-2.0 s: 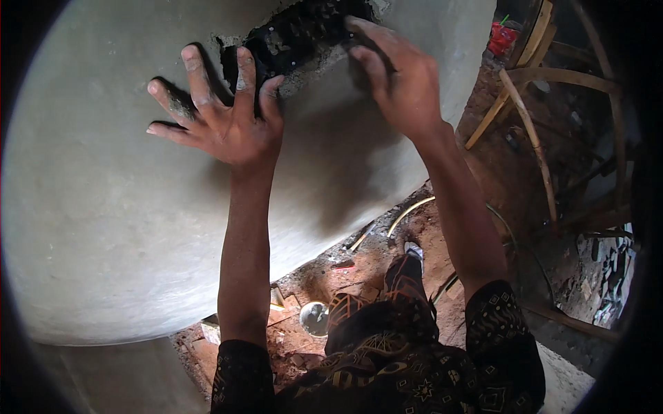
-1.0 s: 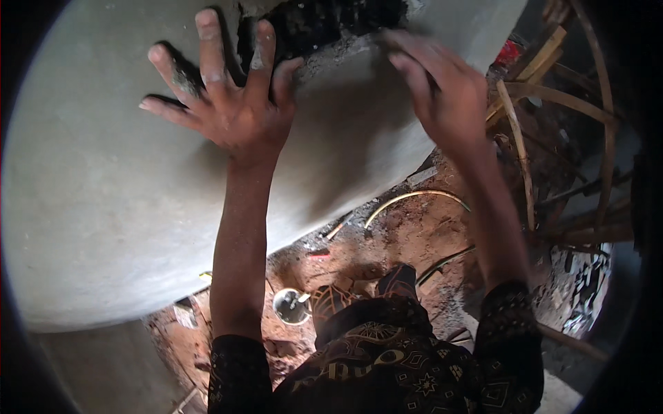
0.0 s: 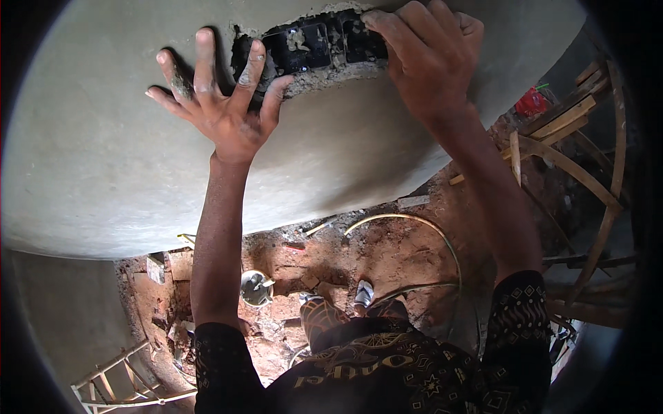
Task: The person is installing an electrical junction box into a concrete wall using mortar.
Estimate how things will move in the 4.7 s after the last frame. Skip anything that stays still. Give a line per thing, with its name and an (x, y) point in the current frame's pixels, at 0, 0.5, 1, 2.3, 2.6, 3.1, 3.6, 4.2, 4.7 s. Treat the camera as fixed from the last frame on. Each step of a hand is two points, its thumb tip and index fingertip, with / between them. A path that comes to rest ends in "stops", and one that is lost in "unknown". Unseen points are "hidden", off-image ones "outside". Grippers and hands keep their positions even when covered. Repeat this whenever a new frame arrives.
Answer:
black plastic junction box: (315, 43) (318, 43) (313, 40) (313, 37) (317, 37) (319, 36) (316, 43) (324, 43) (300, 58)
left hand: (292, 78)/(268, 46) (295, 74)/(269, 39) (291, 68)/(261, 33) (289, 67)/(260, 32) (290, 66)/(260, 32) (294, 69)/(263, 33) (294, 67)/(245, 30) (288, 53)/(247, 22) (282, 96)/(273, 71)
right hand: (386, 29)/(385, 19) (393, 45)/(395, 31) (366, 32)/(368, 28) (327, 62)/(337, 64) (334, 75)/(345, 73) (348, 190)/(355, 176) (357, 254)/(361, 238) (354, 264)/(357, 259) (352, 264)/(355, 258)

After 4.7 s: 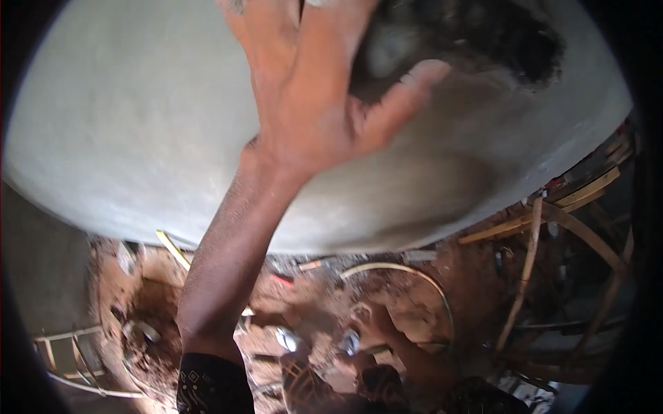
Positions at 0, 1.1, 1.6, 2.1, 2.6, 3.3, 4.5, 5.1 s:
small concrete chips: hidden hidden (285, 257) (285, 259) (319, 297) hidden hidden hidden
left hand: (403, 68)/(427, 21) (283, 324)/(287, 330) (284, 325)/(290, 331) (285, 327)/(290, 331) (281, 322)/(286, 326) (284, 327)/(284, 328) (285, 362)/(281, 358) (331, 292)/(329, 284)
right hand: (351, 310)/(354, 305) (285, 262)/(280, 260) (285, 254)/(283, 249) (284, 256)/(283, 253) (313, 297)/(314, 298) (371, 246)/(379, 245) (346, 290)/(347, 283) (339, 288)/(340, 277)

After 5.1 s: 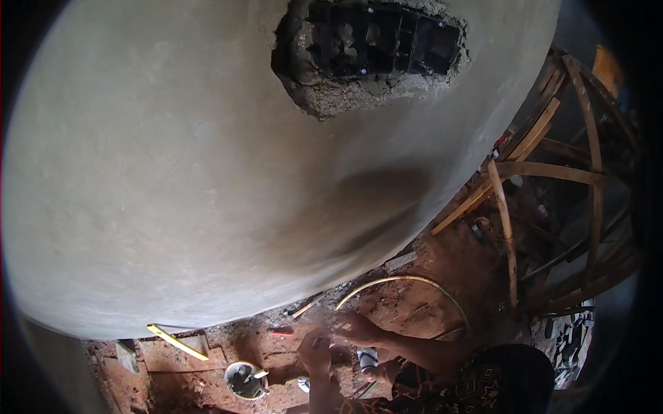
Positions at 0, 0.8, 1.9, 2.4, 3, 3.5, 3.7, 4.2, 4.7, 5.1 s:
black plastic junction box: (368, 41) (368, 41) (368, 41) (368, 41) (342, 63) (328, 71) (331, 68) (310, 80) (317, 73) (314, 70)
small concrete chips: hidden (337, 141) (326, 119) (315, 121) (265, 157) (253, 158) (250, 145) (257, 138) (257, 121) (251, 119)
left hand: (328, 333)/(324, 327) (318, 163)/(313, 145) (312, 118)/(302, 119) (305, 120)/(296, 121) (289, 124)/(271, 109) (281, 120)/(254, 106) (281, 113)/(258, 100) (282, 109)/(268, 104) (287, 94)/(280, 99) (286, 82)/(282, 87)
right hand: (333, 327)/(330, 317) (361, 150)/(362, 134) (350, 116)/(352, 113) (338, 110)/(354, 112) (330, 111)/(346, 116) (334, 112)/(354, 107) (335, 102)/(355, 87) (333, 71)/(351, 59) (346, 57)/(361, 55) (356, 50)/(370, 58)

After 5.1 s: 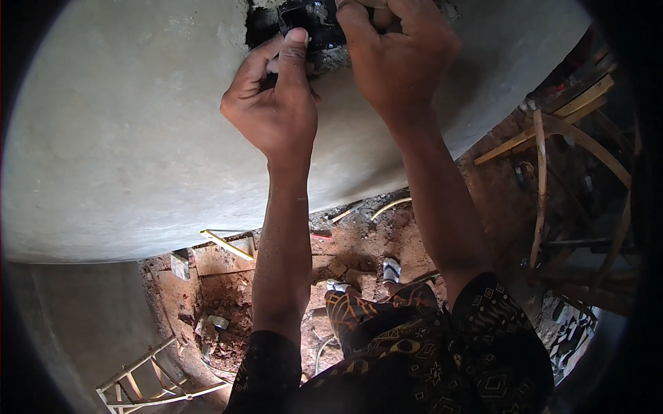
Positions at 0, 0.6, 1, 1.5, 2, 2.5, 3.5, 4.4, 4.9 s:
black plastic junction box: (323, 21) (338, 19) (330, 22) (322, 19) (319, 18) (321, 19) (333, 22) (325, 16) (323, 22)
small concrete chips: (273, 65) (257, 85) hidden hidden hidden hidden hidden hidden hidden
left hand: (300, 33)/(298, 35) (285, 65)/(264, 50) (285, 52)/(262, 40) (287, 35)/(283, 30) (286, 19)/(281, 19) (284, 15)/(277, 15) (300, 62)/(284, 50) (366, 41)/outside (365, 40)/outside
right hand: outside/(373, 8) (399, 56)/(407, 49) (365, 40)/(375, 34) (343, 21)/(359, 25) (347, 8)/outside outside (388, 33)/(400, 19) (401, 35)/outside (399, 37)/outside

